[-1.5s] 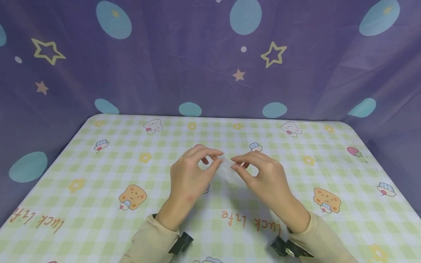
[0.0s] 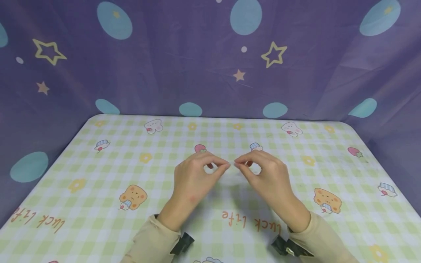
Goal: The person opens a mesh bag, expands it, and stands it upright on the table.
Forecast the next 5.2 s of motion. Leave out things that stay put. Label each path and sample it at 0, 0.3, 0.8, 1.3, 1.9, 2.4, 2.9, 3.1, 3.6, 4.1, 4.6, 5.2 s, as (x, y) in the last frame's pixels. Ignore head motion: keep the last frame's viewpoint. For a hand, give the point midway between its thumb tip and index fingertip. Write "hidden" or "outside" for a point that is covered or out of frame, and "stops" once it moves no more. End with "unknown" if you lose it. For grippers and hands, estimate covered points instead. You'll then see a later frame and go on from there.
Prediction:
small translucent white mesh bag: (232, 175) (228, 172) (231, 177) (232, 179) (228, 170) (229, 174) (230, 179) (222, 171) (228, 169) (231, 169) (235, 172) (224, 167)
left hand: (223, 165) (216, 162) (223, 163) (224, 165) (216, 158) (218, 162) (222, 163) (219, 158) (215, 155) (218, 161) (222, 160) (209, 153)

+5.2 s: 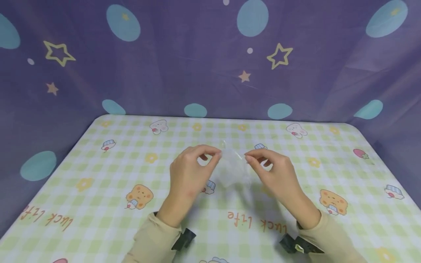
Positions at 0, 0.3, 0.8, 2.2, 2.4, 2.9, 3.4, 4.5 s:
small translucent white mesh bag: (230, 167) (230, 160) (233, 152) (232, 169) (233, 170) (235, 172) (235, 175) (232, 169)
left hand: (215, 153) (209, 150) (210, 149) (215, 152) (220, 153) (224, 162) (224, 161) (220, 165)
right hand: (242, 157) (243, 156) (246, 153) (245, 162) (243, 163) (243, 163) (237, 159) (240, 165)

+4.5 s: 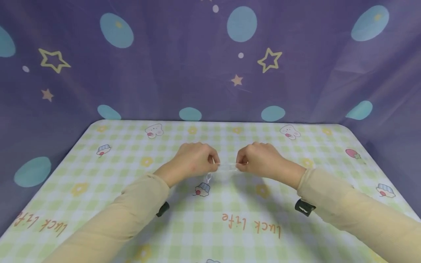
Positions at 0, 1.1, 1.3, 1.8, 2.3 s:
left hand: (213, 167) (220, 155) (219, 154) (214, 158) (218, 158)
right hand: (233, 167) (229, 155) (230, 160) (235, 160) (235, 158)

